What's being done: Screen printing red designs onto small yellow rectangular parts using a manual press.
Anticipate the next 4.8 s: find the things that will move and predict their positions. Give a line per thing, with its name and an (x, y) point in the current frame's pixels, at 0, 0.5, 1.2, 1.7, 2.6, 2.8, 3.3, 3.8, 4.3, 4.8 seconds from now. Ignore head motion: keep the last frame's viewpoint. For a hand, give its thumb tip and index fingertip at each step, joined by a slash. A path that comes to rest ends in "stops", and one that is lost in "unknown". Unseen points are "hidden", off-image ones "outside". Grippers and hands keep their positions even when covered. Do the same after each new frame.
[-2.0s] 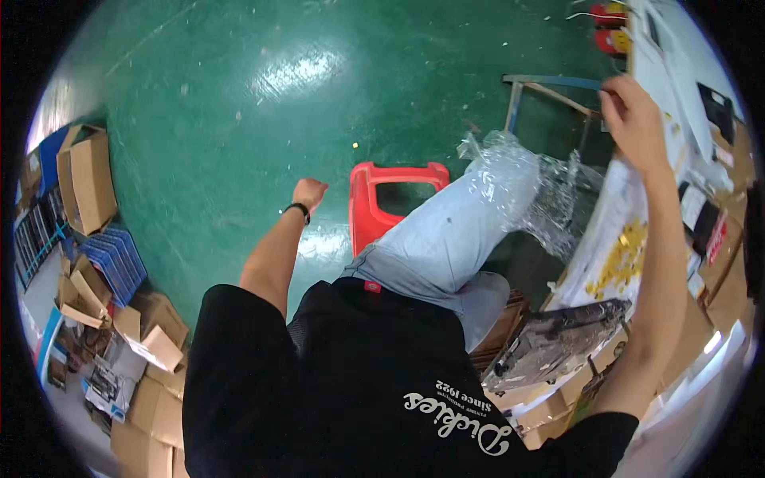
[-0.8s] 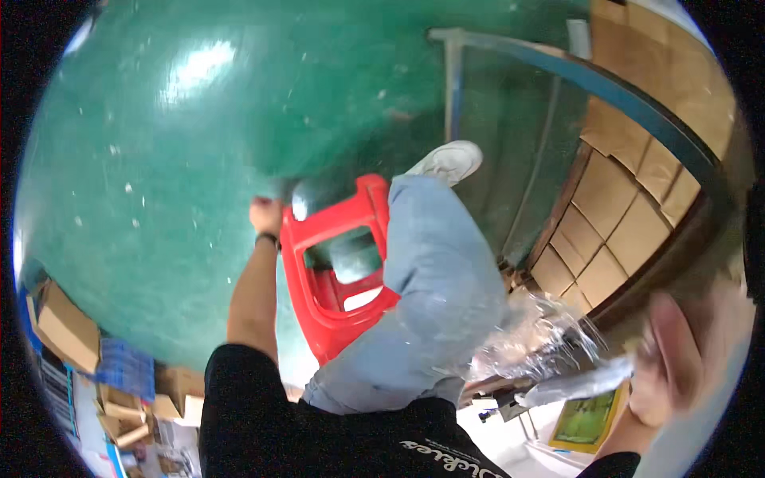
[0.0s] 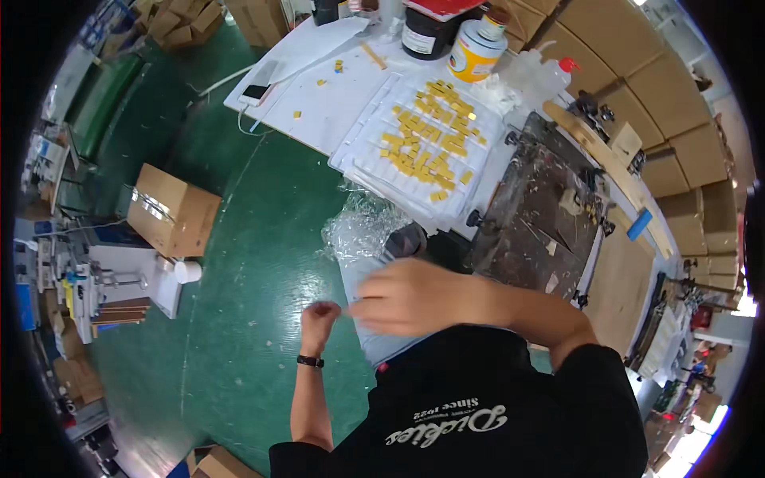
left hand: (336, 310)/(334, 303) (417, 155)/(422, 143) (288, 125)/(282, 117) (345, 109)/(346, 101) (324, 75)/(320, 76) (324, 78)/(318, 77) (369, 86)/(372, 82) (305, 74)/(306, 74) (446, 122)/(447, 108) (553, 196)/(555, 189)
right hand: (369, 318)/(357, 311) (557, 272)/(557, 263) (560, 309)/(562, 299) (558, 298)/(559, 288) (558, 283)/(560, 271) (555, 283)/(557, 270) (553, 274)/(555, 262) (562, 287)/(563, 277) (577, 263)/(582, 249) (563, 274)/(572, 263)

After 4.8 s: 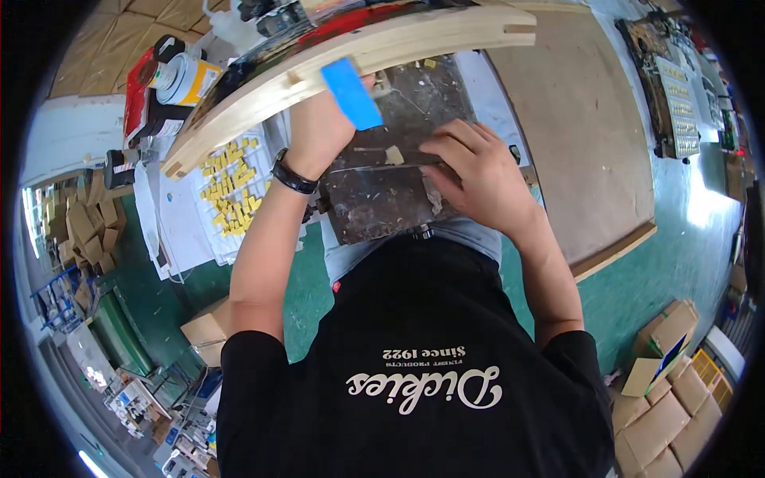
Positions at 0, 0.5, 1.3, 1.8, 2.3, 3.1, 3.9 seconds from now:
wooden screen printing frame: (341, 42) (341, 42) (335, 51) (336, 89) (341, 91) (349, 90) (316, 69)
wooden squeegee: outside outside outside (339, 17) (366, 60) (366, 55) hidden
metal tweezers: (388, 155) (470, 173) (626, 121) (395, 30) (417, 74) (414, 69) outside
left hand: (362, 91)/(359, 79) (374, 107)/(366, 77) (195, 174)/(195, 141) (281, 183)/(273, 156) (286, 184)/(277, 158) (275, 186)/(266, 158) (173, 176)/(181, 130)
right hand: (432, 169)/(428, 152) (492, 192)/(491, 173) (595, 125)/(608, 126) (393, 15)/outside (418, 65)/(382, 43) (422, 71)/(387, 47) outside

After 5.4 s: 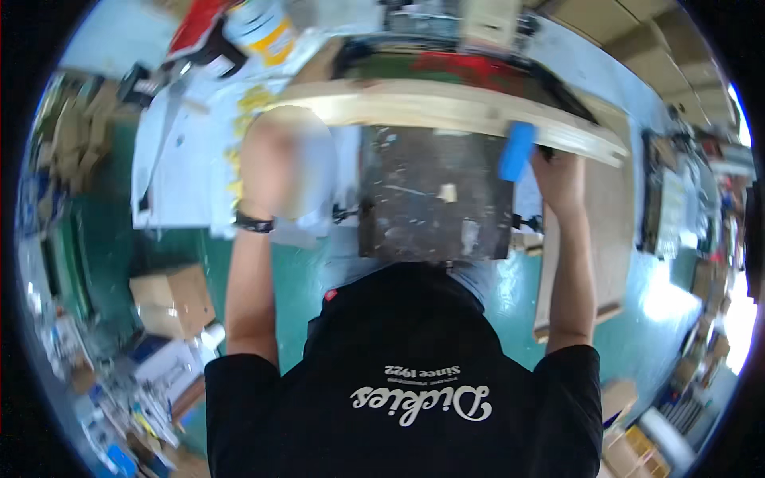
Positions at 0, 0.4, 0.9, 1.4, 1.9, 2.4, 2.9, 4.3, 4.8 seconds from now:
wooden screen printing frame: (448, 86) (448, 86) (448, 86) (448, 86) (459, 87) (437, 116) (430, 115) (444, 83) (444, 83)
wooden squeegee: (490, 22) (490, 22) (490, 22) (490, 22) (490, 22) (479, 83) (469, 125) (492, 27) (492, 27)
metal tweezers: hidden (555, 147) (566, 167) (558, 185) (617, 142) (488, 101) hidden hidden (570, 162)
left hand: (290, 138)/(292, 122) (277, 120)/(272, 106) (411, 126)/(408, 111) (440, 133)/(446, 114) (268, 105)/(276, 74) (332, 174)/(332, 143) (325, 173)/(326, 142) (362, 134)/(364, 120) (435, 124)/(435, 102)
right hand: (528, 144)/(530, 136) (554, 160)/(555, 160) (558, 172)/(561, 169) (555, 198)/(557, 196) (604, 156)/(603, 142) (504, 103)/(490, 70) (502, 141)/(486, 110) (496, 131)/(503, 119) (560, 167)/(559, 161)

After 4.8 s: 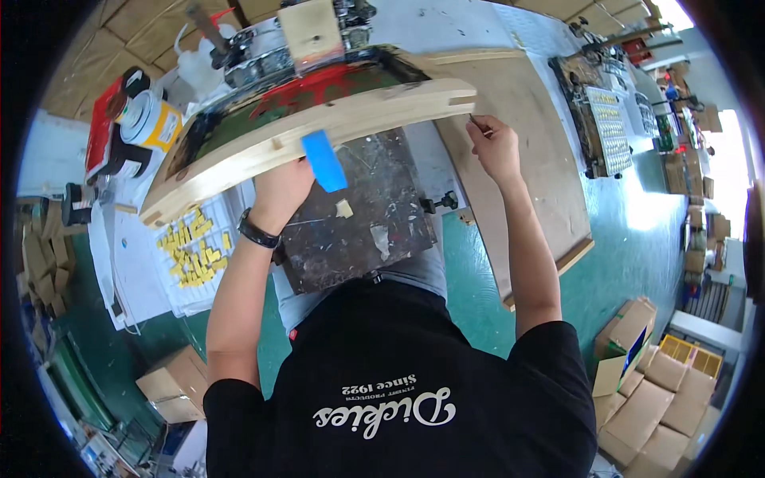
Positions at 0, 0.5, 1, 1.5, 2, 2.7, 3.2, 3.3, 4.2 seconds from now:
wooden screen printing frame: (305, 114) (305, 114) (305, 114) (305, 114) (293, 114) (304, 143) (303, 142) (302, 143) (273, 118)
wooden squeegee: (311, 33) (311, 33) (311, 33) (311, 33) (311, 33) (323, 123) (327, 121) (325, 132) (310, 35)
metal tweezers: (477, 123) (467, 116) (482, 121) (457, 116) (497, 144) hidden hidden hidden hidden
left hand: (318, 148)/(311, 127) (327, 179)/(315, 146) (327, 184)/(314, 147) (339, 171)/(322, 141) (200, 195)/(194, 168) (245, 236)/(235, 208) (239, 237)/(229, 209) (235, 237)/(224, 210) (169, 219)/(162, 177)
right hand: (467, 132)/(466, 127) (464, 120)/(464, 117) (475, 124)/(474, 122) (465, 129)/(462, 121) (498, 105)/(492, 97) (357, 127)/(335, 106) (366, 140)/(341, 119) (364, 138)/(338, 116) (451, 111)/(449, 100)

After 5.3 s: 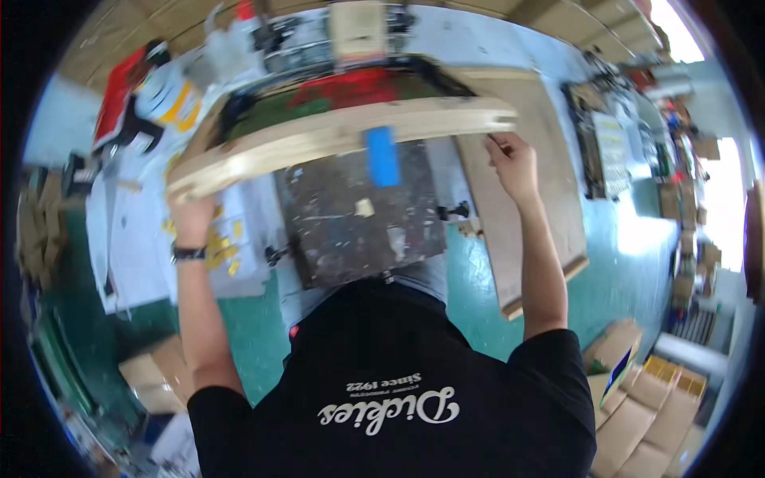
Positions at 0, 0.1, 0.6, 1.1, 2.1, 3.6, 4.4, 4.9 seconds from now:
wooden screen printing frame: (341, 114) (341, 114) (341, 114) (341, 114) (345, 123) (337, 130) (343, 105) (343, 105)
metal tweezers: (495, 142) (507, 143) (486, 123) (503, 154) (517, 87) hidden hidden hidden
small yellow rectangular part: hidden hidden hidden hidden hidden hidden (363, 141) (446, 123)
left hand: (207, 180)/(200, 166) (207, 177)/(199, 160) (255, 177)/(250, 165) (343, 146)/(345, 130) (203, 199)/(199, 165) (227, 205)/(226, 185) (216, 176)/(215, 167) (329, 146)/(326, 135)
right hand: (490, 146)/(489, 143) (498, 145)/(498, 145) (485, 131)/(488, 131) (502, 161)/(501, 162) (492, 90)/(489, 74) (419, 73)/(412, 36) (416, 145)/(416, 123) (405, 136)/(406, 115)

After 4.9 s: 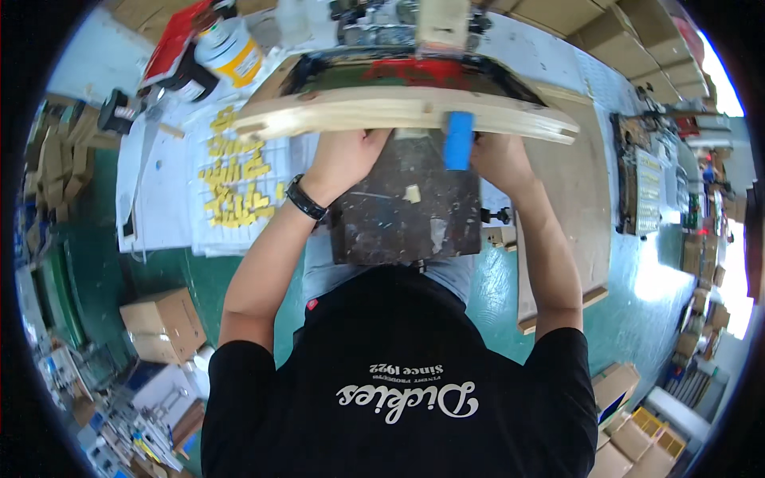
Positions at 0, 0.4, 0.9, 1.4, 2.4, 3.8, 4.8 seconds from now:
wooden screen printing frame: (404, 86) (404, 86) (404, 86) (395, 123) (381, 120) (401, 89) (401, 89)
wooden squeegee: (443, 24) (443, 24) (443, 24) (443, 24) (423, 136) (436, 24) (436, 24)
metal tweezers: hidden (545, 141) (537, 133) (517, 68) hidden hidden (539, 133)
small yellow rectangular part: (492, 126) (537, 128) (525, 124) hidden hidden hidden (522, 122)
small yellow rectangular part: hidden hidden hidden hidden hidden (413, 133) (531, 123)
left hand: (378, 128)/(375, 117) (387, 132)/(388, 110) (316, 160)/(313, 137) (269, 170)/(275, 145) (293, 189)/(291, 157) (249, 127)/(251, 117) (377, 134)/(373, 116)
right hand: (453, 131)/(457, 111) (538, 148)/(538, 149) (534, 140)/(535, 142) (502, 84)/(505, 61) (450, 157)/(430, 124) (444, 131)/(446, 113) (536, 137)/(537, 139)

